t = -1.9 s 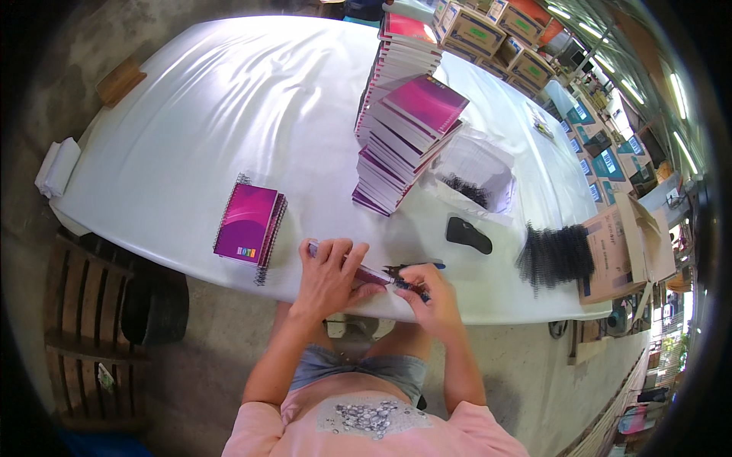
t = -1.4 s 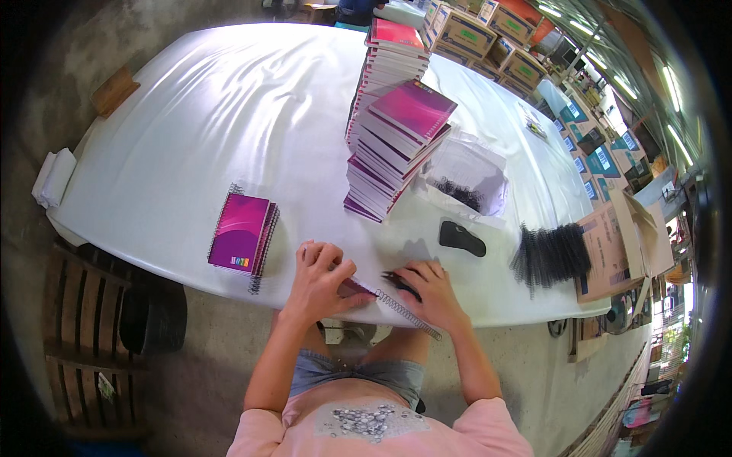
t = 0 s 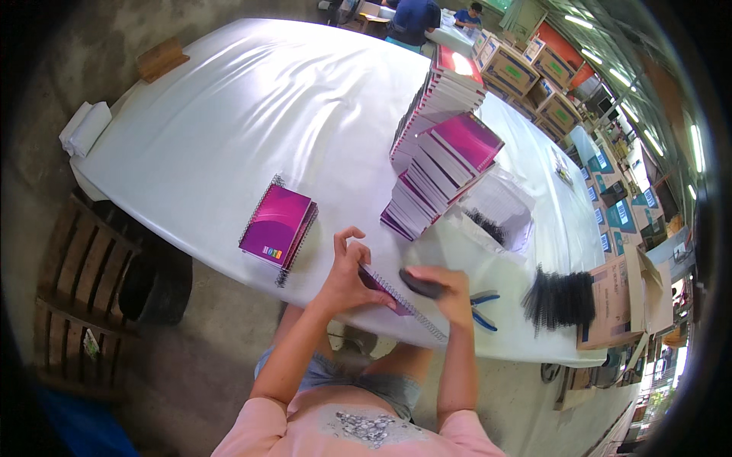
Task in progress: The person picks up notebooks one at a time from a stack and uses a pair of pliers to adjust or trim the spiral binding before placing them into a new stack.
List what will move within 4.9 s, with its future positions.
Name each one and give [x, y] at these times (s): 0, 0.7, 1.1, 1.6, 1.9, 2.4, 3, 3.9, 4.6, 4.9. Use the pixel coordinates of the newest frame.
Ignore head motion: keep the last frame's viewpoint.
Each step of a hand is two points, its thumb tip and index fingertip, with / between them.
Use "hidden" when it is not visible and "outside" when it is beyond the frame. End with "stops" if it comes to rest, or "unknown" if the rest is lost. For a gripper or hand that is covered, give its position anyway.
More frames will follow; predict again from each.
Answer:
blue-handled pliers: [480, 310] [480, 310] [483, 314] [399, 313] [384, 337] [449, 306] stops
black rubber pad: [421, 283] [414, 257] [440, 251] stops
purple notebook: [383, 291] [393, 291] [382, 275] [375, 265] [364, 258] [316, 250] [282, 221] stops
purple notebook: [469, 141] [469, 141] [469, 141] [469, 141] [469, 141] [469, 141] [469, 141] [474, 138] [389, 300] [385, 308]
black spiral coil: [405, 304] [403, 288] [394, 270] [392, 263] [387, 263] [322, 232] [305, 233] stops
left hand: [392, 303]/[369, 261] [387, 278]/[361, 250] [373, 283]/[356, 264] [370, 285]/[351, 271] [369, 289]/[365, 290] [289, 263]/[252, 242] [264, 241]/[252, 223] [290, 231]/[276, 211] [415, 316]/[400, 283] [412, 308]/[394, 297]
right hand: [426, 291]/[412, 273] [432, 269]/[429, 248] [471, 321]/[483, 301] [381, 326]/[391, 296] [384, 332]/[374, 310] [366, 288]/[381, 251] [293, 213]/[311, 179] [484, 155]/[531, 139] [493, 286]/[516, 259] [537, 279]/[544, 270]

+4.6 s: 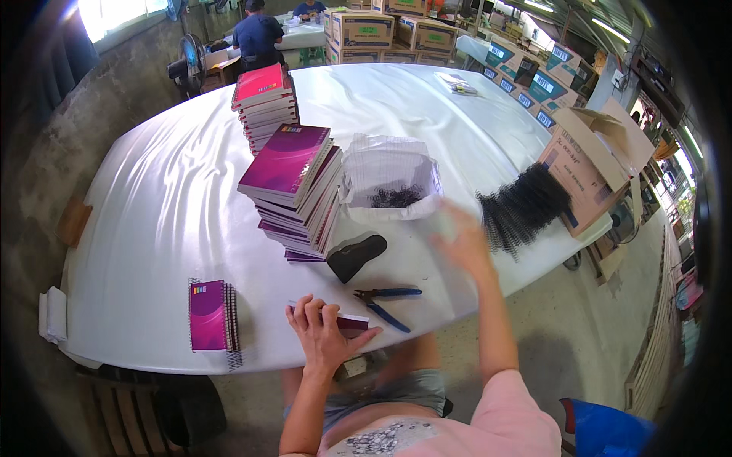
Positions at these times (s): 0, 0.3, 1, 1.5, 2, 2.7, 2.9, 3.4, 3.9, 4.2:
black rubber pad: [356, 256] [356, 256] [356, 256] [356, 256] [355, 258] [369, 321] [348, 311] [348, 314] [327, 338] [388, 236]
purple notebook: [343, 323] [344, 332] [330, 333] [328, 328] [330, 330] [336, 335] [336, 333] [335, 329] [311, 325] [332, 325]
black spiral coil: hidden [487, 205] [373, 319] [371, 328] [393, 338] [401, 335] [383, 329] [351, 326] [362, 334] [329, 318]
left hand: [374, 325]/[338, 307] [367, 320]/[340, 321] [364, 323]/[338, 326] [362, 326]/[337, 323] [354, 334]/[331, 328] [356, 336]/[327, 330] [350, 335]/[321, 328] [328, 327]/[293, 313] [347, 334]/[293, 313] [315, 321]/[291, 314]
right hand: [440, 250]/[446, 211] [493, 208]/[495, 194] [376, 322]/[368, 311] [371, 332]/[358, 322] [378, 275]/[363, 272] [382, 325]/[371, 322] [367, 314]/[353, 312] [360, 312]/[339, 312] [335, 308]/[314, 304] [400, 264]/[392, 240]

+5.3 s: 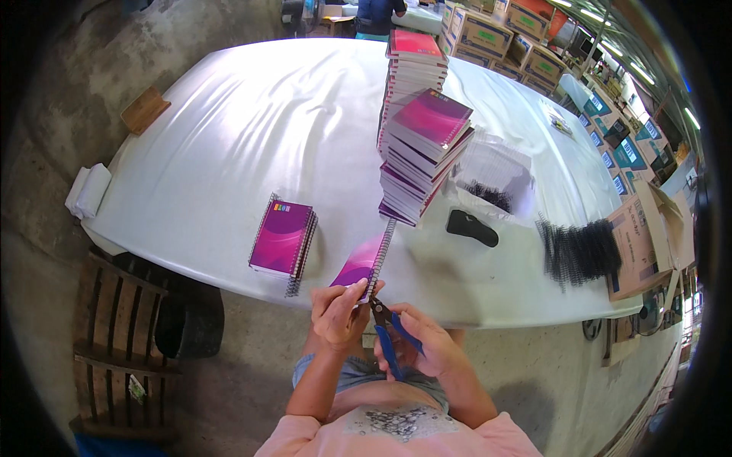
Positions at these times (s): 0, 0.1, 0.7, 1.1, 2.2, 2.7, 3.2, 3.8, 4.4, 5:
blue-handled pliers: [390, 329] [384, 322] [455, 288] stops
purple notebook: [360, 265] [357, 263] [327, 272] [280, 240] stops
purple notebook: [432, 118] [432, 118] [432, 118] [432, 118] [406, 246] [399, 291] [395, 294] [394, 290] [397, 290] [400, 287]
black spiral coil: [381, 257] [375, 254] [320, 253] [261, 230] stops
black spiral coil: hidden hidden hidden hidden hidden [543, 237] [544, 250] [441, 288] [437, 301] [451, 303]
left hand: [364, 287]/[350, 278] [361, 284]/[336, 275] [279, 289]/[271, 273] [254, 261]/[249, 251] [405, 300]/[387, 272] [429, 294]/[403, 279] [419, 294]/[399, 288] [422, 293]/[401, 285] [424, 296]/[402, 284] [419, 297]/[399, 278]
right hand: [403, 322]/[384, 310] [401, 317]/[392, 298] [349, 258]/[360, 224] [285, 220]/[287, 205] [435, 252]/[462, 191] [540, 241]/[551, 234] [554, 243]/[549, 224] [448, 290]/[445, 282] [437, 299]/[433, 293] [476, 244]/[472, 225]

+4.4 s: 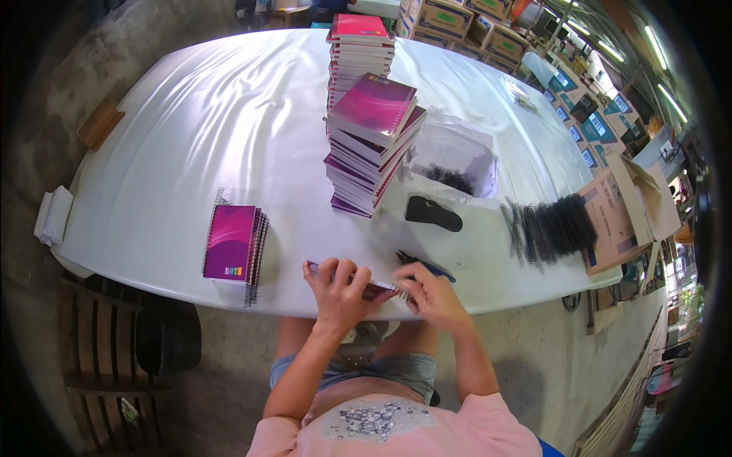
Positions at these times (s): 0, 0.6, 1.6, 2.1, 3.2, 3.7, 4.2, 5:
blue-handled pliers: [420, 266] [420, 266] [420, 266] [420, 266] [417, 268] [361, 303] [374, 288] [409, 268]
black rubber pad: [432, 214] [431, 208] [396, 261] [393, 286] [448, 218] stops
purple notebook: [360, 286] [363, 283] [356, 284] [343, 273] [342, 263] [331, 255] [302, 257] [237, 237]
black spiral coil: [403, 294] [418, 295] [390, 293] [370, 282] [354, 254] [347, 248] [296, 249] [261, 247]
left hand: [389, 290]/[363, 279] [383, 291]/[360, 274] [366, 289]/[344, 273] [370, 287]/[323, 253] [334, 271]/[299, 256] [330, 276]/[296, 267] [287, 275]/[255, 273] [218, 262]/[210, 250]
right hand: [402, 292]/[398, 286] [442, 229]/[436, 210] [399, 278]/[387, 271] [388, 263]/[367, 252] [416, 284]/[423, 255] [359, 318]/[355, 294] [368, 303]/[367, 278] [245, 220]/[251, 189]

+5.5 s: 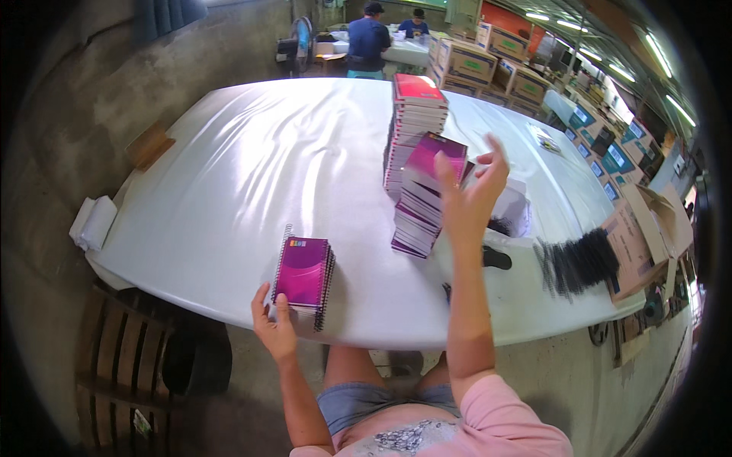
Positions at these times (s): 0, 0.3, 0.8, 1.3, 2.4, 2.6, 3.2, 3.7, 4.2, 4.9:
black rubber pad: [495, 258] [495, 258] [495, 258] [495, 258] [495, 258] [495, 258] [490, 281] [466, 337] [422, 311] [402, 293]
purple notebook: [436, 159] [443, 157] [420, 309] [409, 311] [408, 312] [415, 314] [414, 318] [419, 318] [415, 315] [425, 316]
black spiral coil: hidden hidden hidden [550, 255] [446, 318] [458, 316] [461, 331] [438, 320] [447, 326] [429, 309]
left hand: [281, 295]/[268, 285] [289, 289]/[272, 278] [442, 316]/[431, 285] [434, 311]/[416, 306] [436, 320]/[418, 307] [434, 320]/[416, 306] [429, 325]/[411, 308] [428, 326]/[410, 307] [431, 318]/[399, 291] [418, 309]/[386, 283]
right hand: [429, 166]/[476, 141] [458, 168]/[496, 133] [432, 316]/[431, 280] [548, 260]/[553, 250] [443, 324]/[438, 315] [455, 311]/[451, 302] [477, 301]/[468, 285] [458, 318]/[442, 307] [447, 309]/[425, 297] [427, 297]/[406, 284]

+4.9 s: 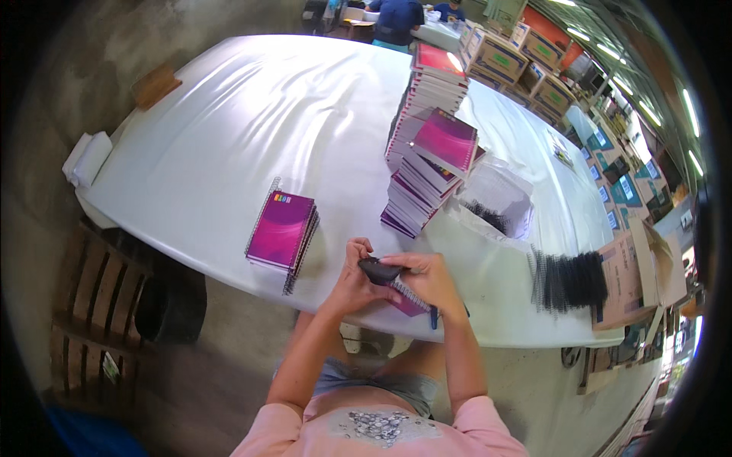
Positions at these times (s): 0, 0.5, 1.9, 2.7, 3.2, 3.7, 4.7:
blue-handled pliers: [435, 316] [441, 292] [453, 296] stops
black rubber pad: [381, 271] [491, 257] stops
purple notebook: [403, 299] [378, 268] [351, 267] [285, 229] stops
purple notebook: [446, 141] [446, 141] [446, 141] [446, 141] [453, 143] [456, 143] [391, 309]
black spiral coil: [407, 292] [390, 259] [350, 251] [264, 216] stops
left hand: [397, 290]/[368, 256] [374, 276]/[346, 256] [305, 272]/[296, 261] [253, 246]/[248, 236] [284, 253]/[274, 239] [387, 243]/[387, 228] [420, 312]/[394, 297]
right hand: [408, 280]/[388, 262] [431, 303]/[449, 279] [405, 290]/[418, 264] [304, 202]/[304, 183] [468, 154]/[495, 144] [470, 155]/[483, 144] [521, 273]/[538, 260]

